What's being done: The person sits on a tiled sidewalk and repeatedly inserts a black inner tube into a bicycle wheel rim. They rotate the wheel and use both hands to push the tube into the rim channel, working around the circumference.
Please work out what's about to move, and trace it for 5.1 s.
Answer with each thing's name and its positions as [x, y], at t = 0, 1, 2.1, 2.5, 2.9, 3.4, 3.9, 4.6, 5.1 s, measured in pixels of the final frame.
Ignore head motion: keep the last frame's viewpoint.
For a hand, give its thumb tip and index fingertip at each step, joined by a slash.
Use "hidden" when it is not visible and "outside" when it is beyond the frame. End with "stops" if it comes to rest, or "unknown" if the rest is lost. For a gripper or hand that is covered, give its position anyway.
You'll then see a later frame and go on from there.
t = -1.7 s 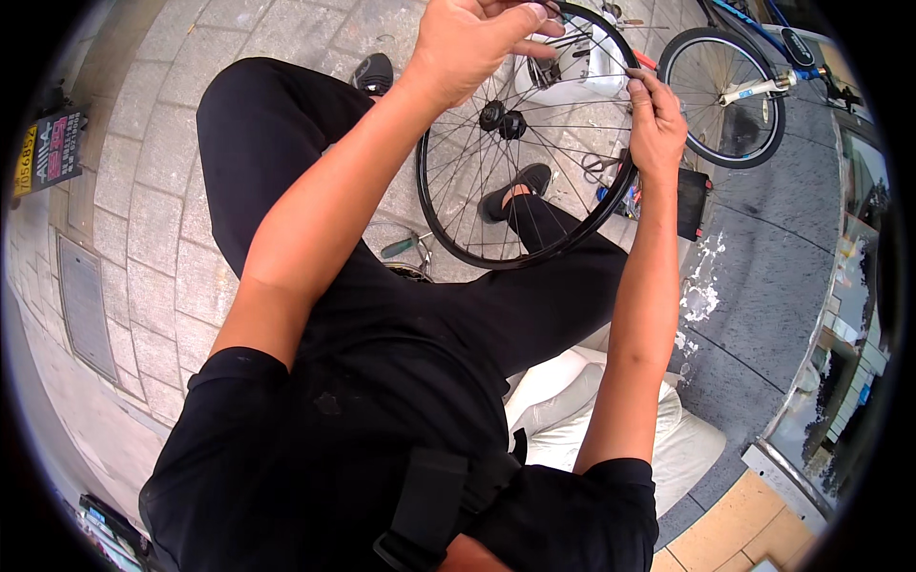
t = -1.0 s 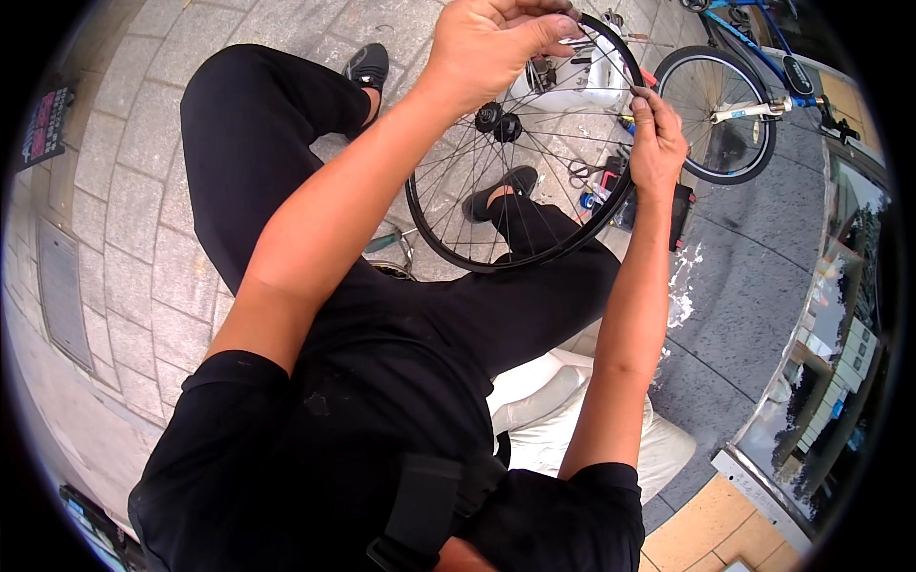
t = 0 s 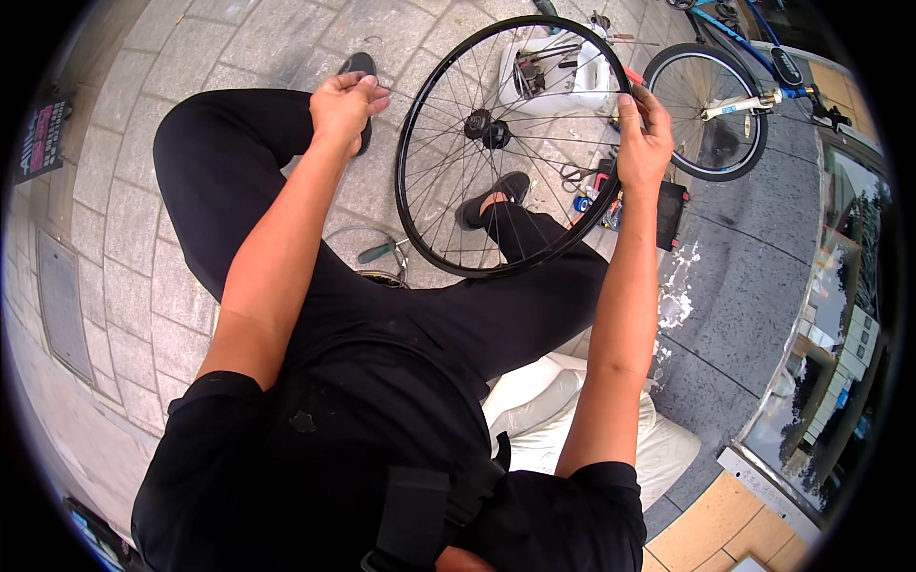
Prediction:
black spoked bicycle wheel without tire: [488, 130] [487, 128] [488, 130] [484, 131] [469, 126] [481, 131] [494, 139] [493, 141] [491, 148]
thin metal spoke: [422, 104] [436, 120] [444, 122] [463, 128] [477, 133] [492, 139] [491, 136] [537, 138] [525, 119]
left hand: [372, 78]/[366, 78] [401, 99]/[394, 97] [437, 117]/[431, 115] [470, 68]/[456, 42] [566, 58]/[562, 5] [549, 54]/[552, 12] [520, 53]/[536, 17] [513, 43]/[535, 8] [500, 58]/[523, 21]
right hand: [623, 98]/[637, 88] [621, 93]/[629, 84] [614, 93]/[625, 84] [583, 67]/[601, 52] [511, 136]/[502, 147] [516, 140]/[508, 143] [518, 138]/[509, 139] [565, 135]/[554, 135] [552, 114]/[540, 113]

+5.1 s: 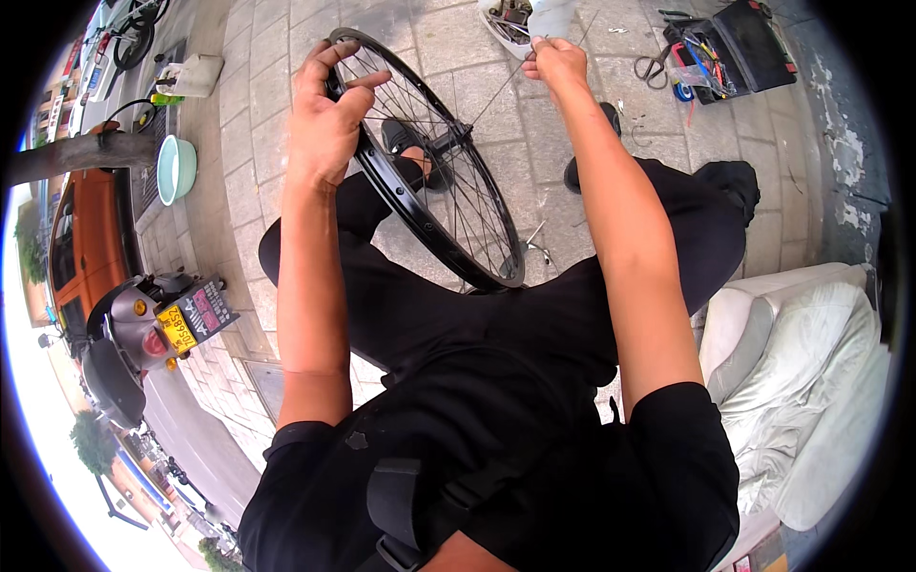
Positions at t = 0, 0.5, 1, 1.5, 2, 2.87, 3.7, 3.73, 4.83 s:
black spoked bicycle wheel without tire: [448, 139] [442, 140] [438, 155] [429, 156] [425, 161] [424, 161] [432, 120] [434, 115] [469, 62]
thin metal spoke: [524, 66] [537, 85] [412, 103] hidden hidden hidden hidden hidden hidden
left hand: [365, 89]/[354, 48] [362, 92]/[340, 52] [350, 60]/[339, 42] [332, 121]/[344, 109] [368, 122]/[375, 122] [342, 90]/[352, 92] [370, 118]/[370, 94] [369, 113]/[368, 88] [364, 20]/[337, 20]
right hand: [537, 40]/[531, 49] [562, 63]/[552, 68] [404, 110]/[417, 114] [388, 129]/[411, 124] [393, 134]/[401, 121] [376, 113]/[392, 111] [374, 107]/[382, 100] [374, 103]/[382, 95] [643, 122]/[644, 132]

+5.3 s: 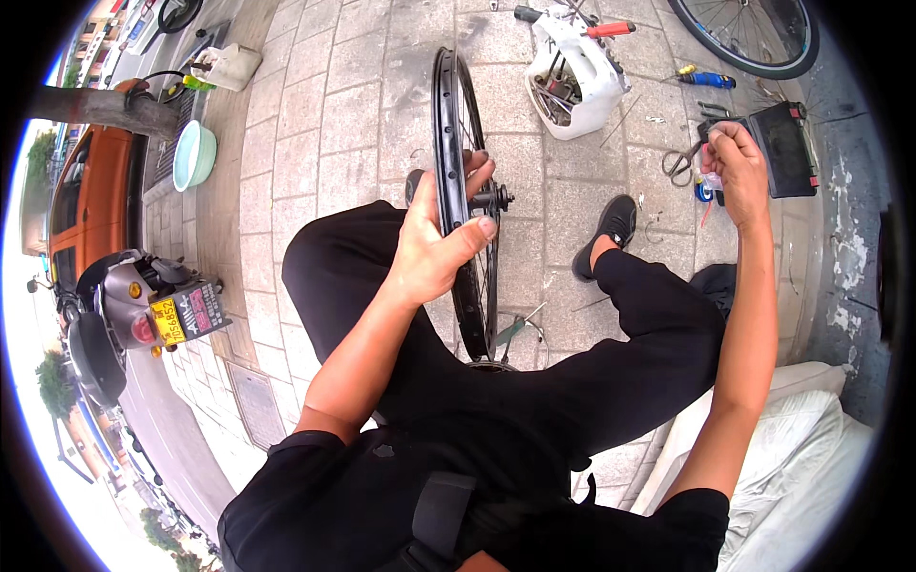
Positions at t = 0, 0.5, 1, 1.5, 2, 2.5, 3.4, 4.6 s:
black spoked bicycle wheel without tire: [482, 197] [466, 243] [461, 242] [458, 242] [449, 249] [448, 251] [465, 241] [485, 217]
small spoke nipple: hidden [499, 238] [517, 243] [516, 241] hidden hidden hidden hidden
left hand: [489, 221]/[467, 155] [545, 276]/[503, 200] [564, 286]/[524, 208] [564, 285]/[525, 208] [561, 282]/[520, 208] [566, 285]/[521, 204] [556, 268]/[546, 195] [587, 206]/[602, 190]
right hand: [714, 134]/[707, 134] [519, 251]/[514, 234] [535, 257]/[531, 240] [534, 253]/[531, 238] [534, 259]/[534, 230] [534, 271]/[526, 247] [541, 258]/[562, 213] [614, 226]/[610, 193]

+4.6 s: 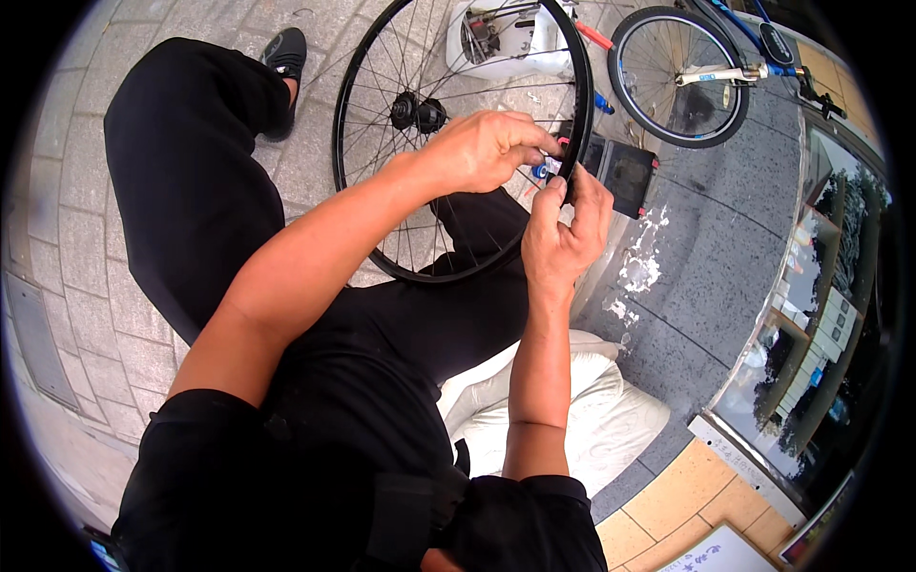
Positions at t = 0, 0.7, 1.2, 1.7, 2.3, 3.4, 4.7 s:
black spoked bicycle wheel without tire: [418, 113] [416, 113] [416, 115] [416, 117] [420, 125] [416, 125] [472, 124]
left hand: [532, 156]/[551, 151] [534, 154]/[552, 150] [535, 155]/[547, 153] [519, 160]/[549, 155] [528, 168]/[544, 161] [525, 165]/[538, 159] [479, 152]/[483, 148]
right hand: [556, 186]/[575, 163] [557, 185]/[576, 160] [560, 186]/[577, 164] [558, 190]/[576, 166] [555, 199]/[573, 174] [541, 196]/[561, 169] [491, 194]/[546, 158]

